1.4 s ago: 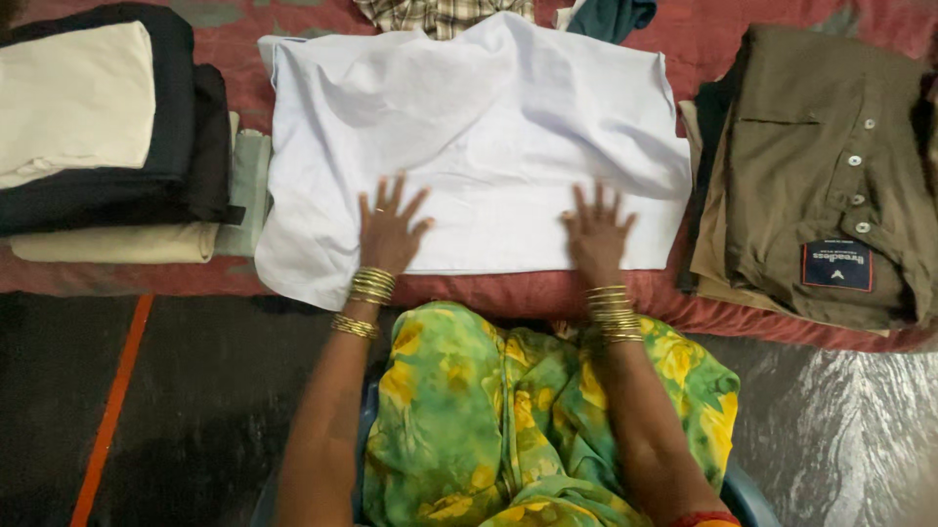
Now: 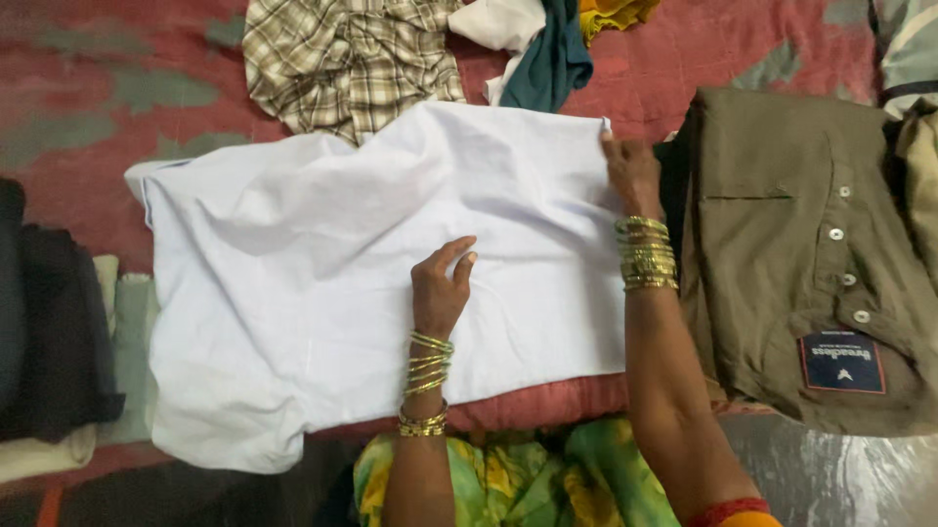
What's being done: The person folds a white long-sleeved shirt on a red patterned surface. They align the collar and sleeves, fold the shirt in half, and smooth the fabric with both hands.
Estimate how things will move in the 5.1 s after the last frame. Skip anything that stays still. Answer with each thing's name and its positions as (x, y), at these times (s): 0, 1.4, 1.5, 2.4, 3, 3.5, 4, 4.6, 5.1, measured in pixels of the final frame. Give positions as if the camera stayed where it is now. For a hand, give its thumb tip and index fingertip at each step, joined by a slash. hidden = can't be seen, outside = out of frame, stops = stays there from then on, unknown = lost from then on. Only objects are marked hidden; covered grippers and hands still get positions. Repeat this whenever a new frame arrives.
white shirt: (388, 271) (377, 272) (376, 273) (376, 278) (387, 267) (395, 301) (394, 304) (428, 257) (425, 259)
left hand: (471, 254)/(469, 238) (495, 249)/(488, 245) (493, 251)/(486, 246) (524, 270)/(520, 251) (308, 209)/(305, 199) (350, 241)/(319, 177) (363, 210)/(333, 155) (195, 131)/(157, 125) unknown
right hand: (606, 132)/(619, 154) (514, 236)/(514, 225) (523, 227)/(523, 211) (535, 230)/(534, 223) (641, 209)/(636, 198) (644, 269)/(636, 281) (630, 292)/(623, 292) (643, 207)/(654, 176) (580, 108)/(578, 108)

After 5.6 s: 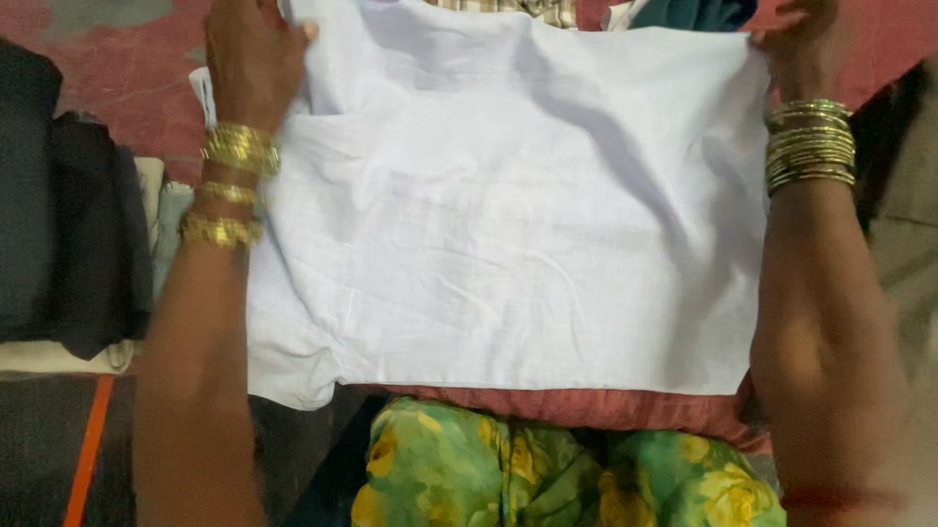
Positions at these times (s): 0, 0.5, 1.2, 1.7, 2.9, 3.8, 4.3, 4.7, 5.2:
white shirt: (491, 205) (455, 197) (465, 190) (437, 194) (479, 199) (455, 195) (451, 196) (445, 194) (457, 196)
left hand: (309, 24)/outside (581, 261)/(577, 205) (586, 254)/(591, 196) (590, 220)/(572, 173) (542, 203)/(532, 164) (541, 216)/(530, 172) (538, 212)/(527, 172) (537, 211)/(523, 171) (593, 209)/(594, 179)
right hand: (754, 47)/(775, 30) (738, 122)/(781, 88) (618, 172)/(639, 130) (741, 89)/(770, 72) (601, 103)/(609, 57) (786, 229)/(799, 220) (690, 231)/(691, 218) (768, 235)/(775, 225) (745, 237)/(748, 224)

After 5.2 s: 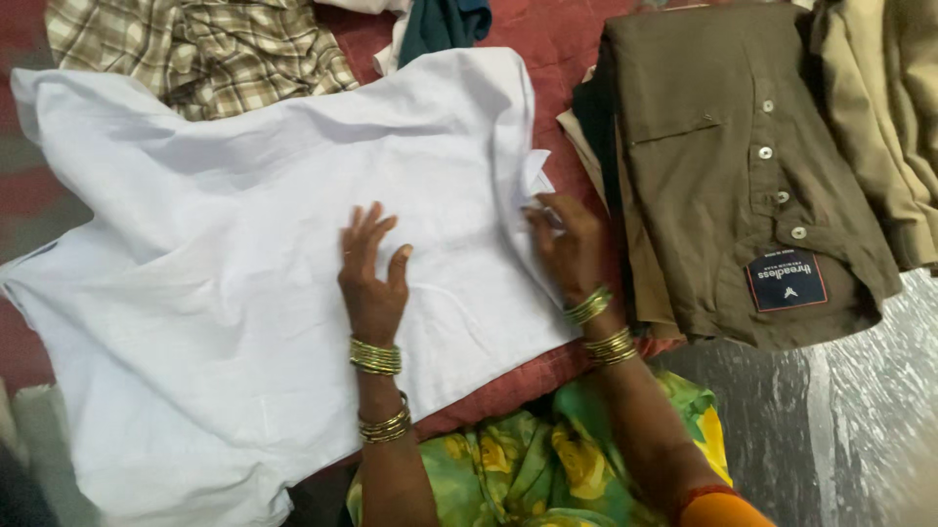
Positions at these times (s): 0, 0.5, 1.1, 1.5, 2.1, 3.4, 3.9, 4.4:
white shirt: (293, 285) (310, 265) (322, 256) (313, 263) (329, 262) (323, 271) (320, 275) (334, 263)
left hand: (407, 246)/(394, 223) (475, 220)/(463, 195) (443, 189)/(449, 143) (410, 226)/(418, 209) (469, 221)/(423, 161) (493, 210)/(436, 168) (380, 146)/(396, 88) outside/(328, 14)
right hand: (540, 212)/(536, 202) (504, 239)/(495, 217) (555, 201)/(555, 172) (511, 177)/(530, 130) (540, 186)/(549, 175) (516, 225)/(509, 210) (532, 203)/(528, 194) (570, 176)/(568, 166)

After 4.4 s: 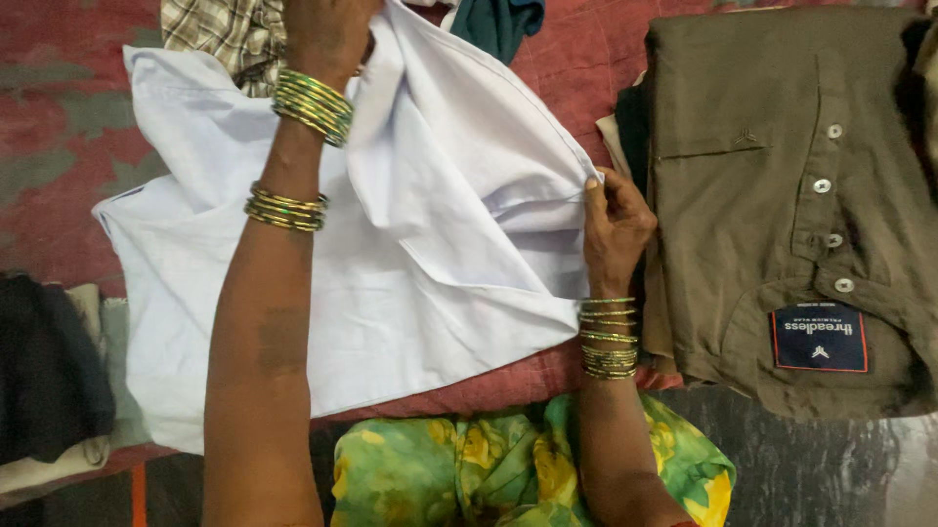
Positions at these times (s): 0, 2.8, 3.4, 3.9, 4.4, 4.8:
white shirt: (344, 242) (348, 232) (354, 243) (365, 248) (356, 238) (356, 238)
left hand: outside/(365, 3) (513, 10)/(510, 18) (529, 30)/(517, 28) (542, 11)/(536, 10) (419, 38)/(419, 31) (401, 253)/(376, 206)
right hand: (592, 180)/(594, 169) (609, 369)/(636, 378) (617, 376)/(637, 377) (624, 380)/(640, 380) (629, 385)/(632, 371) (487, 263)/(490, 222)

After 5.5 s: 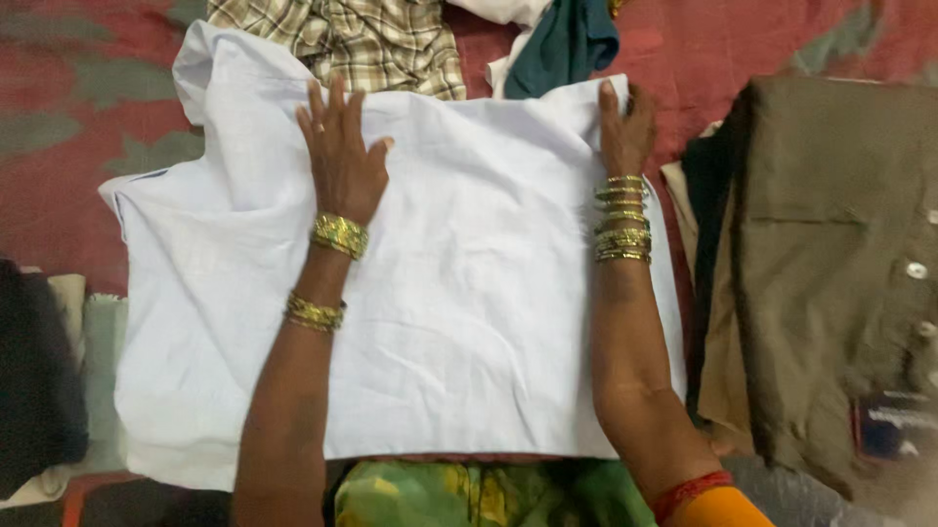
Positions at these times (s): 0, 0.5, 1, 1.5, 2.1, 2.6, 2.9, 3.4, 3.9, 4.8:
white shirt: (388, 278) (383, 264) (402, 257) (402, 267) (396, 268) (417, 276) (399, 274) (407, 265) (389, 272) (376, 257)
left hand: (389, 139)/(358, 87) (291, 83)/(229, 40) (188, 98)/(166, 84) (255, 121)/(219, 98) (206, 124)/(205, 123) (253, 107)/(203, 93) (424, 171)/(408, 139) (463, 189)/(449, 135) (329, 139)/(317, 117) (167, 184)/(121, 183)
right hand: (608, 89)/(627, 89) (607, 85)/(608, 82) (651, 65)/(655, 62) (639, 69)/(645, 69) (635, 70)/(641, 77) (672, 77)/(673, 88) (678, 79)/(681, 64) (673, 60)/(679, 49) (408, 182)/(392, 160) (272, 104)/(284, 78)

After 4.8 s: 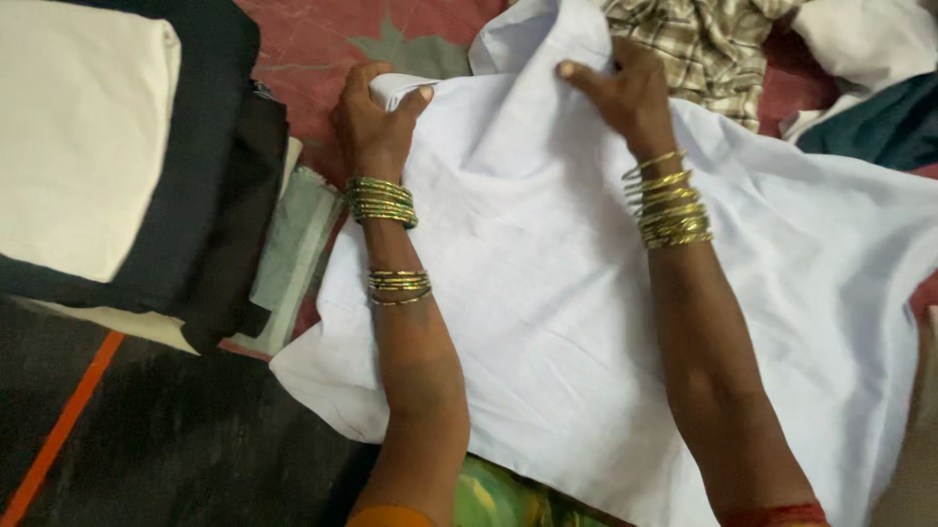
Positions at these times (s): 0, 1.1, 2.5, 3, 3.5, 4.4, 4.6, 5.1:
white shirt: (586, 278) (601, 266) (604, 284) (605, 288) (605, 288) (616, 298) (612, 300) (619, 325)
left hand: (425, 97)/(384, 73) (544, 141)/(527, 69) (645, 199)/(644, 142) (648, 194)/(653, 140) (615, 344)/(625, 295) (338, 238)/(331, 236) (332, 249)/(320, 238) (488, 315)/(496, 271)

